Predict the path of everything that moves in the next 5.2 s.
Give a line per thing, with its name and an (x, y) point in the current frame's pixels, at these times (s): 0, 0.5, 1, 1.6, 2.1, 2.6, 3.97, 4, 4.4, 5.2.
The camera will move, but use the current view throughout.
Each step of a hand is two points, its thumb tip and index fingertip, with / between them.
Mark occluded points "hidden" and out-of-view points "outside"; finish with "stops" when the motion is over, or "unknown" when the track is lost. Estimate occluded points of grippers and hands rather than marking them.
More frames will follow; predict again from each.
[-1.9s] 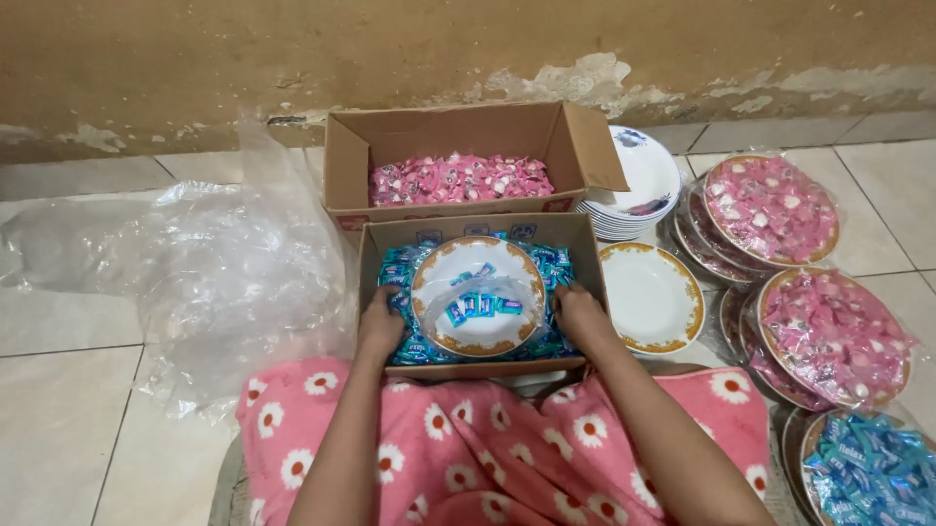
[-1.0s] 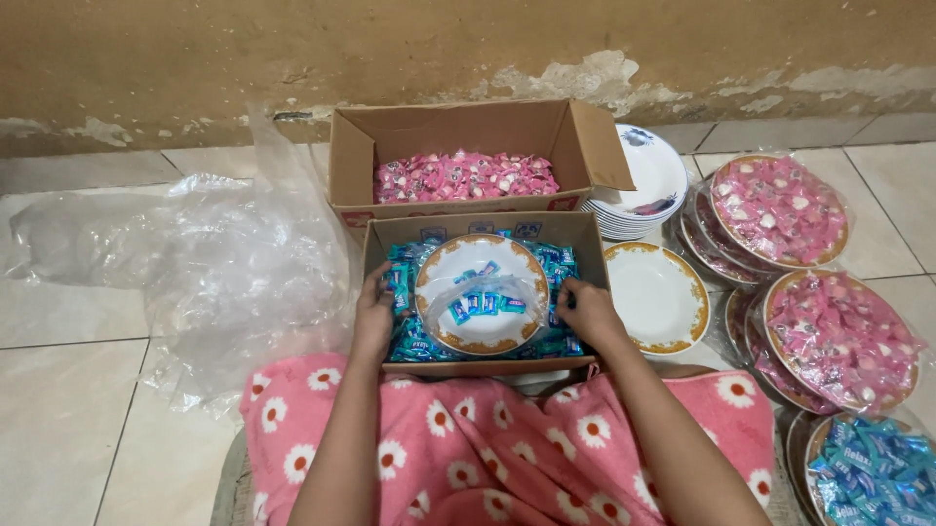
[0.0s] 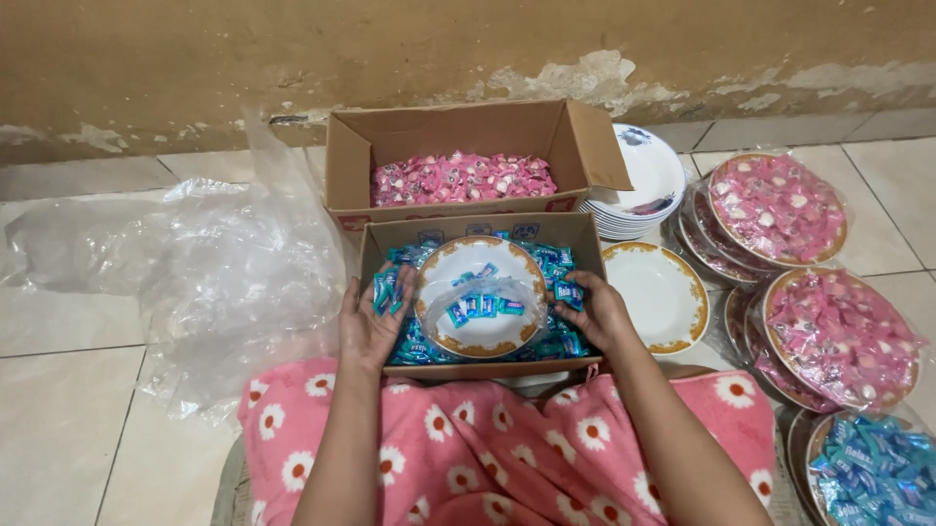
handful of blue wrapped candies: (388, 291) (389, 290) (389, 290) (391, 292) (437, 313) (469, 313) hidden hidden hidden hidden
handful of blue wrapped candies: (567, 294) (566, 278) (559, 280) (475, 312) (475, 312) hidden hidden hidden hidden hidden
left hand: (353, 276)/(387, 263) (354, 275)/(386, 264) (352, 275)/(386, 262) (359, 276)/(390, 265) (428, 299)/(450, 289) (426, 258)/(424, 249) (400, 317)/(406, 309) (401, 317)/(406, 310) (399, 301)/(403, 307) (412, 326)/(406, 295)
right hand: (579, 276)/(566, 276) (598, 250)/(564, 249) (600, 251)/(558, 244) (558, 248)/(515, 263) (588, 271)/(569, 268) (579, 274)/(565, 270) (574, 288)/(565, 280) (575, 286)/(565, 279) (572, 287)/(562, 281) (564, 290)/(552, 288)

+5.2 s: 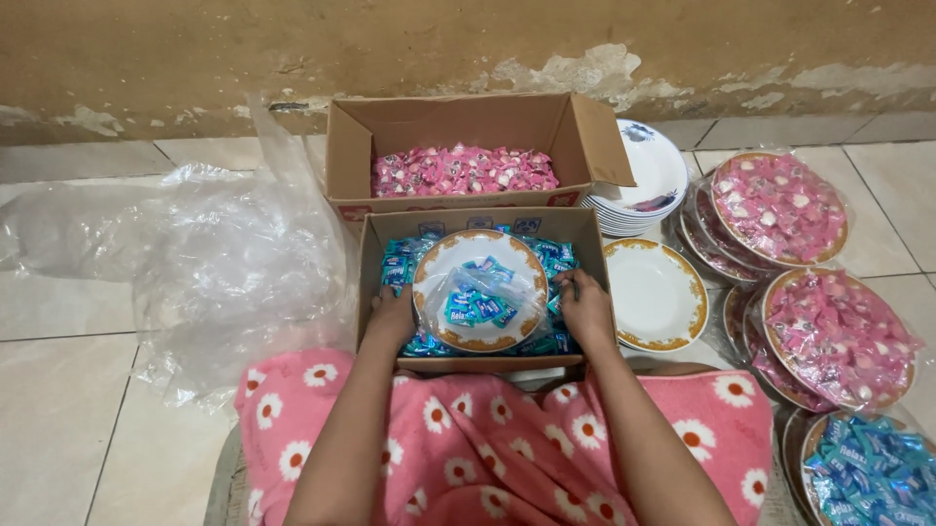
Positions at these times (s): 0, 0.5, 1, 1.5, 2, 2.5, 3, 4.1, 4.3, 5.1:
left hand: (413, 319)/(407, 288) (393, 300)/(398, 275) (406, 299)/(406, 286) (409, 288)/(400, 285) (374, 275)/(365, 276) (358, 277)/(369, 250) (356, 278)/(368, 252) (333, 279)/(361, 248) stops
right hand: (566, 287)/(555, 285) (569, 286)/(556, 285) (569, 285)/(558, 284) (573, 280)/(560, 273) (576, 273)/(566, 271) (573, 274)/(565, 275) (577, 268)/(566, 272) (581, 267)/(570, 272) (589, 263)/(570, 270) (606, 256)/(575, 263)

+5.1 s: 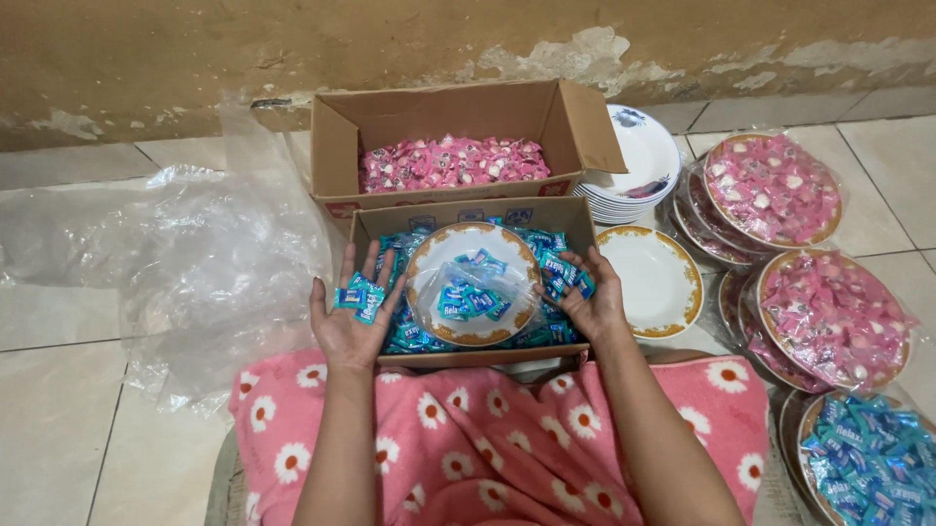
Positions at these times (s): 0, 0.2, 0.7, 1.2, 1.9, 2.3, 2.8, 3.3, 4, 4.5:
handful of blue wrapped candies: (360, 298) (361, 297) (360, 297) (361, 296) (468, 305) hidden hidden hidden hidden hidden
handful of blue wrapped candies: (567, 278) (573, 273) (571, 269) (476, 296) hidden hidden hidden hidden hidden hidden
left hand: (317, 279)/(348, 244) (317, 279)/(349, 244) (316, 278)/(346, 245) (320, 275)/(348, 245) (476, 288)/(481, 286) (412, 248)/(423, 238) (413, 318)/(406, 285) (419, 301)/(407, 260) (391, 284)/(396, 260) (391, 296)/(402, 274)
right hand: (598, 244)/(568, 252) (604, 244)/(573, 250) (605, 244)/(579, 243) (485, 259)/(479, 251) (573, 259)/(557, 253) (526, 289)/(502, 285) (459, 323)/(457, 290) (565, 269)/(552, 251) (561, 275)/(551, 256) (568, 255)/(567, 241)

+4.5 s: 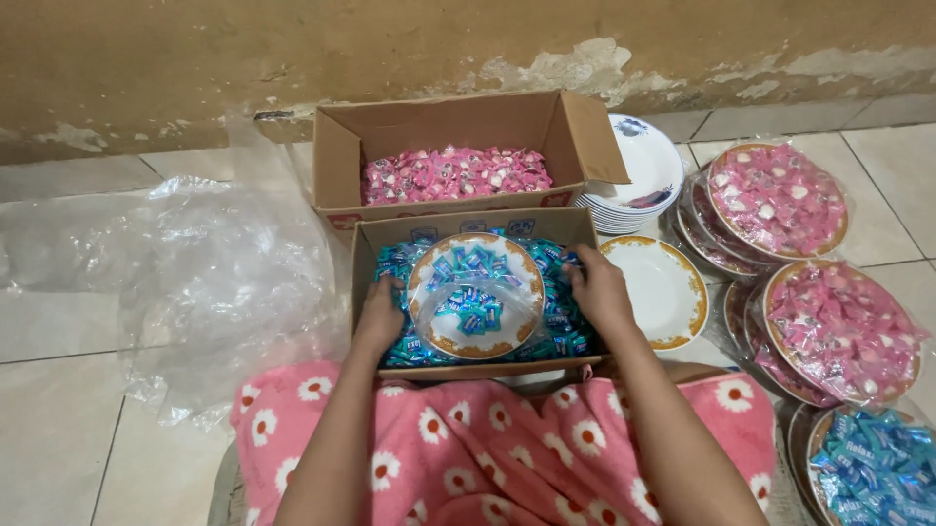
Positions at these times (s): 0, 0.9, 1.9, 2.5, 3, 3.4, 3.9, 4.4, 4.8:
handful of blue wrapped candies: (570, 263) (555, 266) (582, 274) (574, 280) (571, 282) (571, 281) (565, 277) (563, 278) (506, 316)
left hand: (390, 310)/(401, 288) (388, 301)/(404, 285) (390, 281)/(400, 276) (364, 283)/(388, 282) (369, 269)/(379, 284) (378, 271)/(381, 289) (339, 273)/(377, 261) (331, 280)/(368, 258) (329, 282)/(364, 260)
right hand: (568, 268)/(567, 254) (551, 267)/(552, 266) (609, 247)/(581, 247) (608, 248)/(576, 248) (604, 251)/(571, 251) (601, 251)/(569, 251) (608, 249)/(565, 244) (608, 249)/(563, 244) (519, 274)/(483, 289)

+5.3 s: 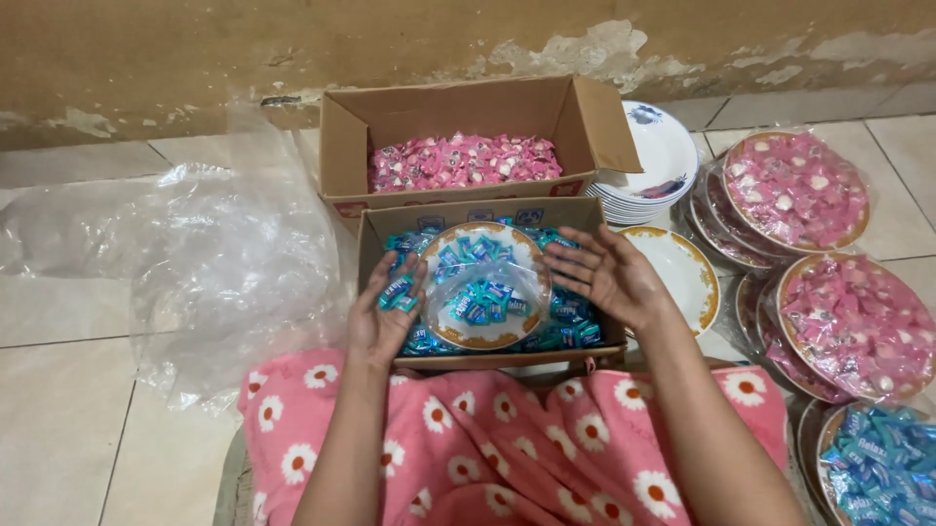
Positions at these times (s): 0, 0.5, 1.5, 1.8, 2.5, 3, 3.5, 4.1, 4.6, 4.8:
handful of blue wrapped candies: (398, 291) (488, 287) hidden hidden hidden hidden hidden hidden hidden hidden
left hand: (381, 275)/(391, 251) (502, 260)/(492, 258) (421, 285)/(413, 248) (395, 279)/(395, 257) (394, 282)/(396, 260) (389, 281)/(397, 259) (371, 245)/(394, 248) (404, 301)/(406, 280) (392, 261)/(400, 254) (372, 238)/(387, 231)
right hand: (603, 224)/(560, 228) (634, 238)/(609, 229) (548, 270)/(548, 254) (575, 263)/(560, 252) (564, 267)/(570, 245) (559, 271)/(570, 271) (582, 264)/(582, 241) (628, 226)/(579, 228) stops

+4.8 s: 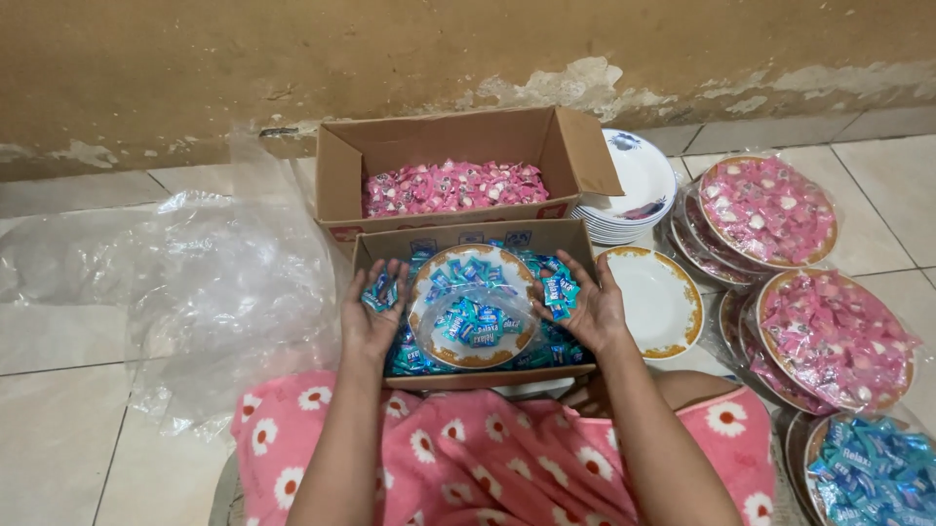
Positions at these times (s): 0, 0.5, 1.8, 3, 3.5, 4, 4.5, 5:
handful of blue wrapped candies: (380, 292) (386, 308) (388, 322) (390, 315) (449, 336) (465, 321) hidden hidden
handful of blue wrapped candies: (559, 289) (557, 290) (557, 286) (507, 316) (485, 311) hidden hidden hidden
left hand: (362, 268)/(377, 261) (373, 277)/(387, 273) (391, 293)/(383, 298) (377, 285)/(395, 288) (456, 294)/(483, 315) (423, 254)/(433, 253) (406, 319)/(400, 297) (387, 301)/(389, 286)
right hand: (607, 250)/(559, 252) (597, 251)/(556, 253) (581, 262)/(558, 250) (528, 272)/(490, 284) (618, 245)/(560, 236) (567, 262)/(555, 250) (533, 315)/(534, 290) (568, 279)/(556, 267)

